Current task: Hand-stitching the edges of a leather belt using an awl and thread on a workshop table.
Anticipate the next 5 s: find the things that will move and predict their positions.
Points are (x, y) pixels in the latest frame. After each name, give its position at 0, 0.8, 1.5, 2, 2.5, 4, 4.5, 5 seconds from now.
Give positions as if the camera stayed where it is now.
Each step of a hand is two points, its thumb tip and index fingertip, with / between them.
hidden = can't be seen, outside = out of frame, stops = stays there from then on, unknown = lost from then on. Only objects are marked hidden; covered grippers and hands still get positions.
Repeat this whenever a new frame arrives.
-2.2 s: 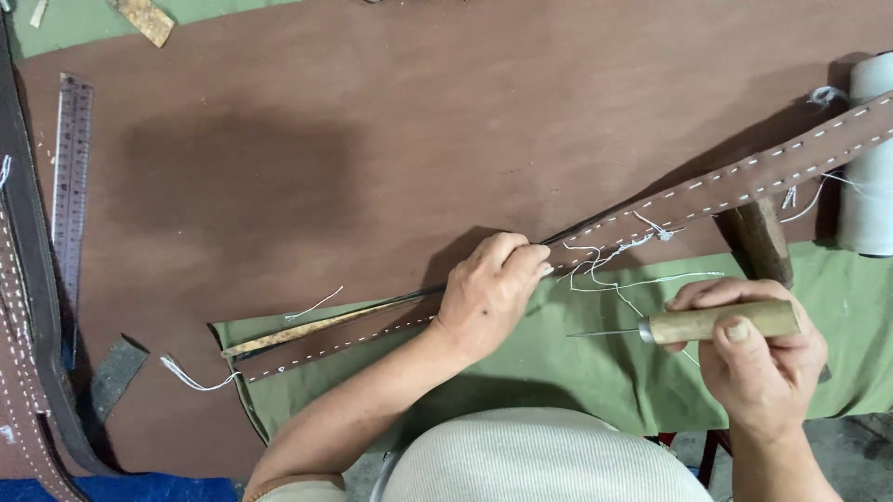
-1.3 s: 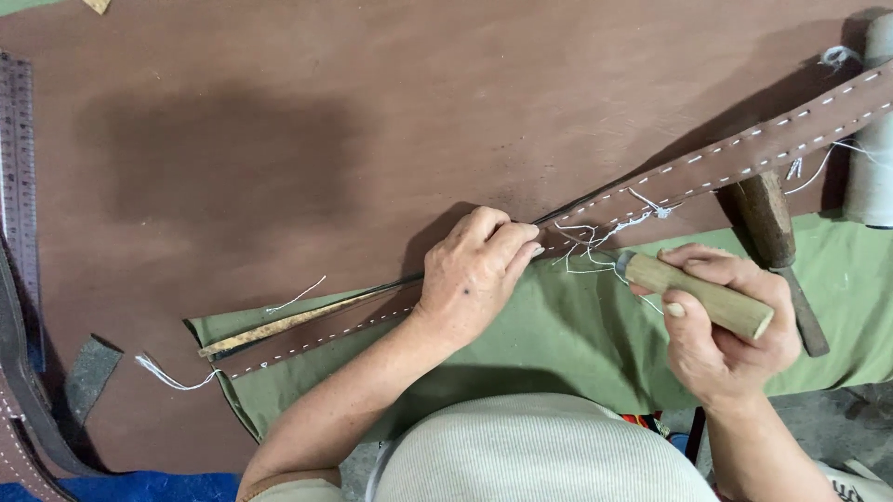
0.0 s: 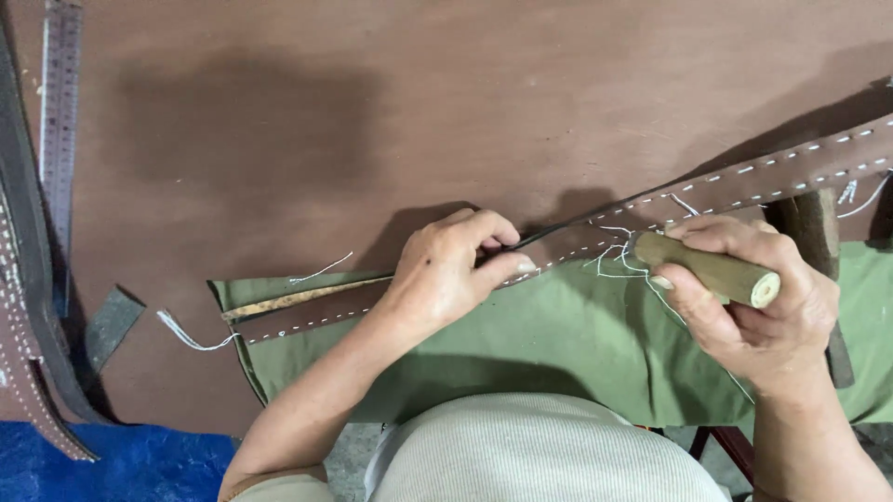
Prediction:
awl with light wooden handle: (695, 265) (699, 271) (693, 270) (692, 274) (737, 293) (687, 262) (643, 268) (610, 226)
brown leather belt with white stitching: (572, 241) (565, 237) (564, 240) (569, 239) (571, 238) (567, 237) (599, 240) (609, 247)
long thin tan filler strip: (314, 294) (305, 293) (311, 292) (307, 297) (307, 296) (304, 295) (308, 303) (296, 320)
left hand: (527, 260)/(512, 247) (515, 250)/(497, 253) (515, 252)/(493, 252) (547, 239)/(532, 235) (521, 243)/(557, 235) (519, 240)/(544, 226) (596, 261)/(630, 194) (629, 254)/(621, 222)
right hand: (661, 270)/(703, 238) (669, 275)/(726, 259) (659, 273)/(712, 252) (657, 275)/(710, 253) (709, 291)/(759, 270) (650, 259)/(703, 238) (601, 266)/(632, 236) (784, 262)/(842, 234)

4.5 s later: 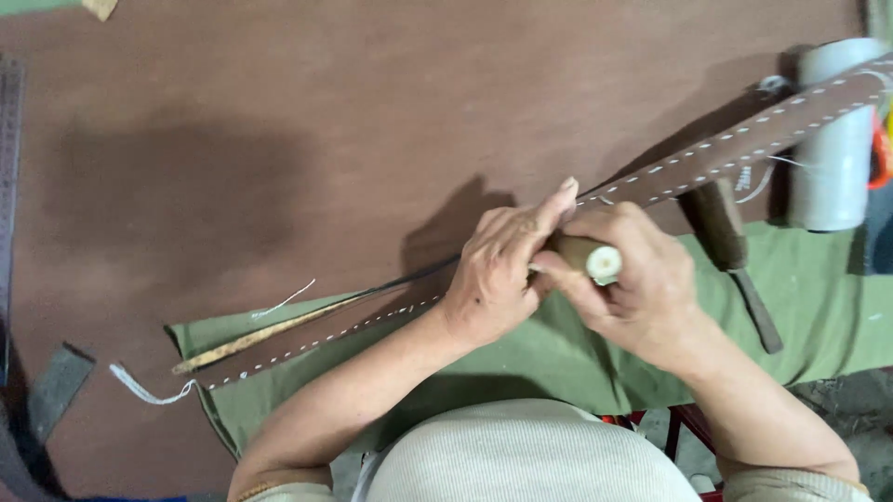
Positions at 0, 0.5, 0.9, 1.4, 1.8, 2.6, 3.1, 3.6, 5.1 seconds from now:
awl with light wooden handle: (580, 257) (550, 226) (559, 234) hidden hidden (533, 217) (569, 256) (589, 264) (627, 288)
chisel with thick dark wooden handle: (726, 244) (722, 224) (838, 282) (611, 277) (602, 271) (709, 258) (728, 260) hidden (718, 240)
brown leather belt with white stitching: (544, 240) (553, 245) (562, 253) (553, 260) (537, 262) (553, 249) (545, 259) (548, 250) (528, 240)
long thin tan filler strip: (276, 329) (265, 346) (261, 356) (251, 361) (236, 368) (260, 354) (255, 354) (261, 347) (264, 331)
left hand: (546, 260)/(562, 195) (570, 249)/(559, 221) (576, 260)/(565, 229) (570, 265)/(559, 246) (569, 273)/(565, 243) (562, 249)/(553, 224) (577, 275)/(570, 234) (583, 276)/(584, 242) (483, 266)/(516, 229)
right hand: (545, 259)/(567, 230) (705, 246)/(745, 217) (804, 322)/(858, 272) (637, 317)/(653, 262) (644, 312)/(668, 240) (694, 286)/(740, 250) (695, 296)/(738, 243) (643, 306)/(655, 259) (606, 314)/(650, 272)

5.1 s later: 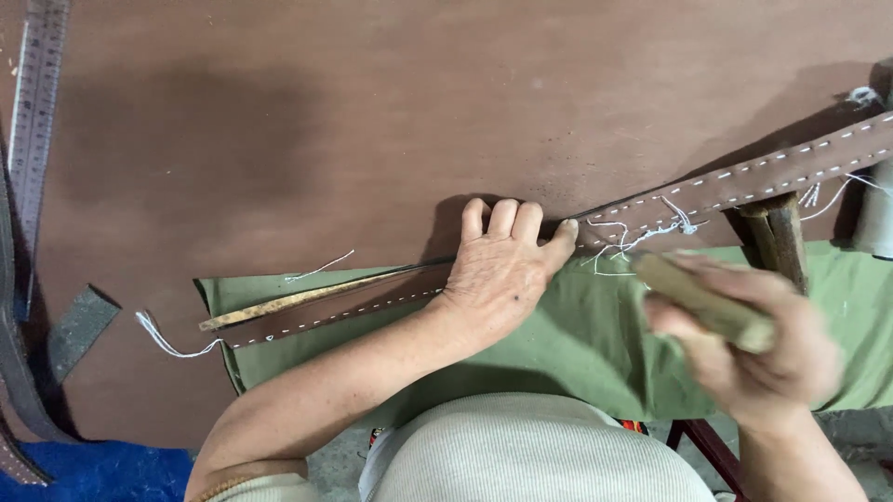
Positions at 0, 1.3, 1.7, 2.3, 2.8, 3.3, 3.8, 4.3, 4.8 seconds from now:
awl with light wooden handle: (694, 297) (694, 279) (692, 279) (641, 252) (594, 245) (614, 254) hidden hidden hidden
chisel with thick dark wooden handle: (777, 248) (777, 248) (777, 248) (777, 248) (790, 255) outside (663, 297) (851, 399) (685, 295)
brown leather belt with white stitching: (579, 234) (571, 234) (569, 235) (581, 244) (619, 240) (614, 245) (605, 248) (617, 226) (610, 247)
long thin tan filler strip: (297, 298) (302, 296) (300, 297) (302, 303) (296, 316) (288, 321) (288, 315) (284, 300) (285, 323)
left hand: (526, 256)/(569, 222) (536, 240)/(558, 228) (538, 239)/(555, 229) (579, 270)/(595, 197) (617, 253)/(623, 224) (594, 266)/(631, 234) (610, 263)/(616, 260) (606, 288)/(635, 248) (615, 269)/(630, 248)
right hand: (665, 321)/(723, 283) (705, 284)/(731, 271) (701, 284)/(726, 270) (601, 264)/(637, 221) (736, 270)/(804, 227) outside (729, 362)/(725, 294) outside (736, 354)/(769, 292)

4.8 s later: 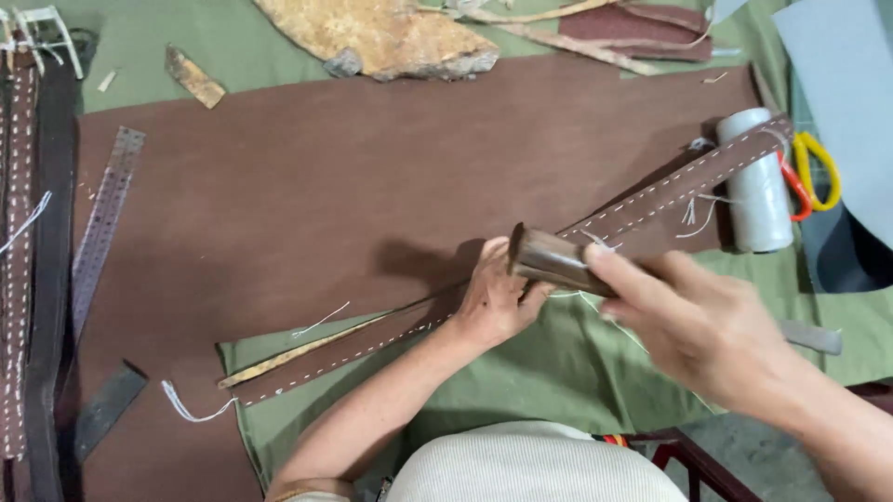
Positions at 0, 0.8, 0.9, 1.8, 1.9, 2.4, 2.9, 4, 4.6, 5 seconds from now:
awl with light wooden handle: hidden (548, 266) (555, 264) (558, 268) (558, 272) (596, 280) (582, 303) (595, 287) (611, 243) (589, 276)
chisel with thick dark wooden handle: (579, 268) (691, 269) (780, 312) (672, 256) stops
brown leather belt with white stitching: (544, 262) (550, 255) (555, 254) (553, 263) (548, 259) (524, 266) stops
left hand: (552, 279)/(557, 260) (551, 275)/(556, 253) (546, 275)/(550, 258) (554, 277)/(560, 251) (551, 278)/(559, 253) (500, 273)/(507, 270) (494, 275)/(509, 268) stops
right hand: (632, 311)/(628, 256) (713, 316)/(719, 282) (706, 329)/(692, 319) (668, 287)/(694, 245) (611, 304)/(615, 256) (614, 296)/(646, 285) (608, 338)/(605, 315) (605, 314)/(587, 289) (626, 246)/(626, 230) (575, 294)/(567, 262)

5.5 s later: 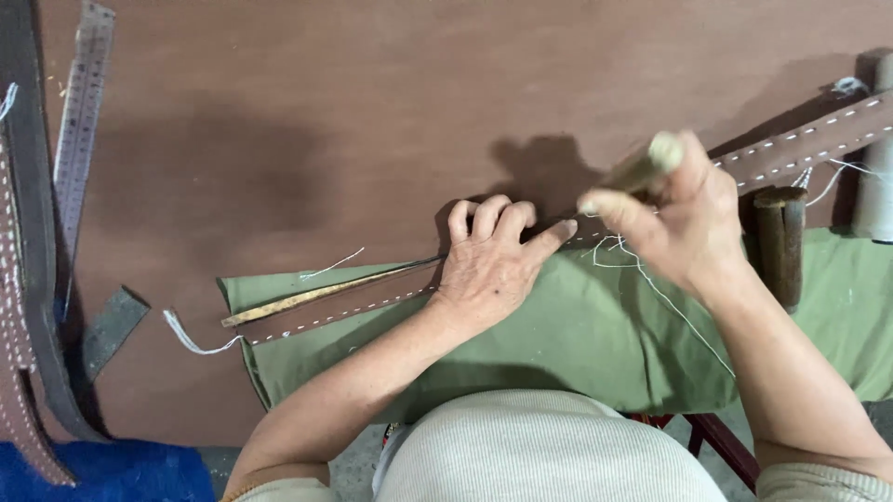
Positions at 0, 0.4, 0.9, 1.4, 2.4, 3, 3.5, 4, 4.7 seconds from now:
awl with light wooden handle: (631, 173) (634, 139) (584, 215) (659, 150) (700, 172) (693, 186) (736, 162) (685, 103) (670, 129)
brown leather belt with white stitching: (572, 230) (577, 230) (573, 233) (578, 231) (579, 230) (584, 237) (599, 203) (575, 133) (581, 148)
long thin tan filler strip: (310, 296) (312, 295) (316, 292) (314, 296) (319, 296) (329, 302) (344, 304) hidden hidden
left hand: (533, 242)/(571, 224) (540, 243)/(569, 228) (533, 245)/(558, 231) (530, 237)/(569, 227) (547, 241)/(529, 229) (543, 250)/(537, 236) (548, 208)/(548, 196) (528, 145)/(541, 137) (555, 159)/(555, 136)
right hand: (585, 198)/(619, 182) (628, 119)/(622, 118) (563, 239)/(576, 207) (604, 176)/(617, 171) (650, 185)/(656, 176) (648, 200)/(662, 182) (679, 171)/(699, 149) (631, 110)/(657, 83) (625, 136)/(644, 104)

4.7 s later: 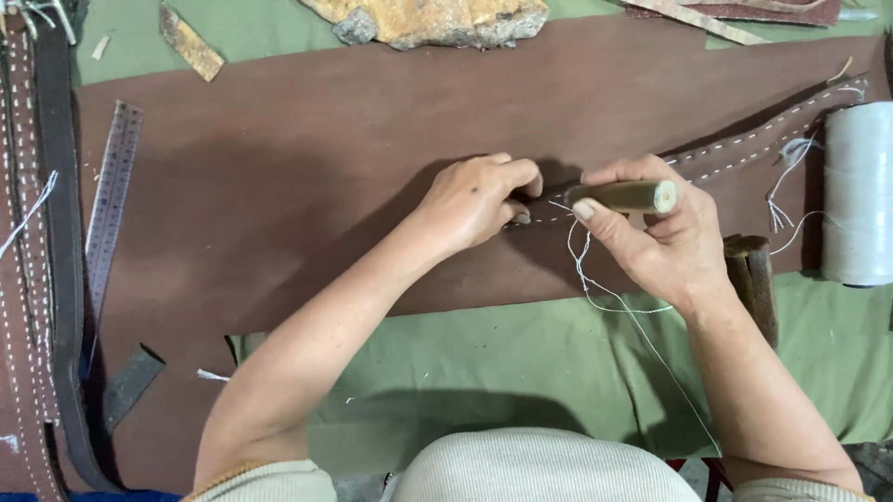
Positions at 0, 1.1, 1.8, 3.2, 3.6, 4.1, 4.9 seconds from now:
awl with light wooden handle: (618, 197) (618, 229) (614, 261) stops
brown leather belt with white stitching: (547, 209) (544, 199) (550, 203) (562, 208) (524, 220) (521, 223) (528, 220)
long thin tan filler strip: hidden (308, 309) (308, 317) (292, 259) (356, 245) (371, 251) (375, 252)
left hand: (528, 217)/(526, 196) (514, 211)/(516, 188) (517, 218)/(503, 205) (396, 259)/(391, 223) (402, 255)/(411, 252) (410, 257)/(405, 263) (418, 258)/(416, 264)
right hand: (580, 202)/(594, 175) (598, 249)/(610, 221) (763, 129)/(747, 88) (779, 126)/(777, 130) (480, 258)/(464, 218) (495, 252)/(483, 246) (498, 249)/(487, 245)

